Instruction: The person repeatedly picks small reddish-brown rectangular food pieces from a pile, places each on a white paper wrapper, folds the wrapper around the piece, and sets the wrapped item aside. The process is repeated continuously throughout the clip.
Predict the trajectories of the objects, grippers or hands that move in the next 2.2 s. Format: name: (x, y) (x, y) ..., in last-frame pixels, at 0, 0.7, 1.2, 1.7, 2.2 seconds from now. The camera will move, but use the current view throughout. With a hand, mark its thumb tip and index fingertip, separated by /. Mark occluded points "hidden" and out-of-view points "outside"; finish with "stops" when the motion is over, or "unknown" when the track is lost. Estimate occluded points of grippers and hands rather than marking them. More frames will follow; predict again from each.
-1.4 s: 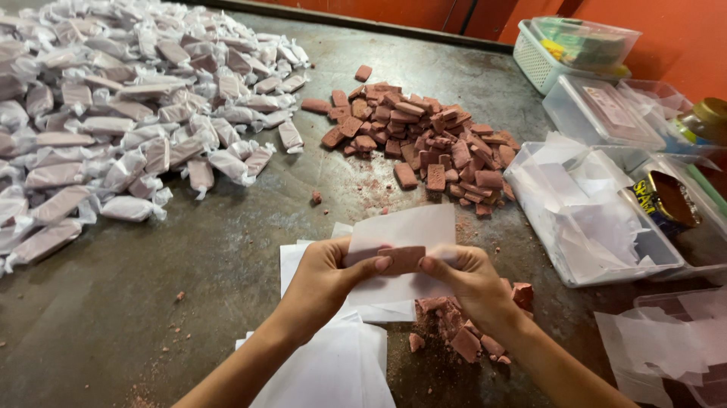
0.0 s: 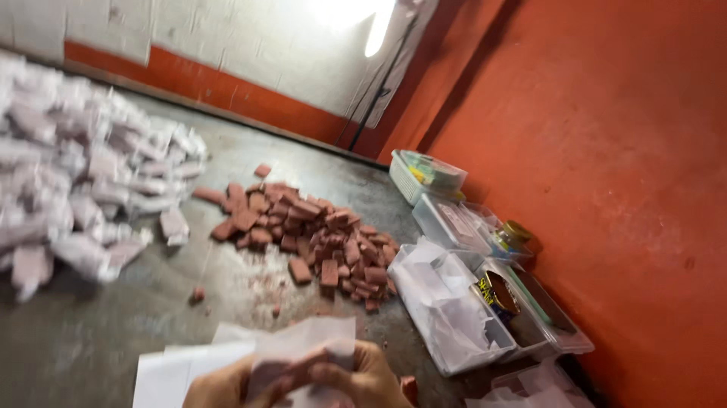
reddish-brown rectangular food piece: (307, 368) (301, 363) (298, 363) (319, 340) (294, 372)
white paper wrapper: (307, 356) (303, 356) (296, 356) (317, 333) (298, 366)
left hand: (289, 385)/(290, 365) (283, 366)/(278, 378) (285, 364)/(288, 355) (256, 394)/(289, 307) (293, 373)/(270, 382)
right hand: (311, 368)/(297, 368) (321, 367)/(315, 367) (316, 366)/(312, 360) (340, 345)/(331, 338) (305, 388)/(330, 384)

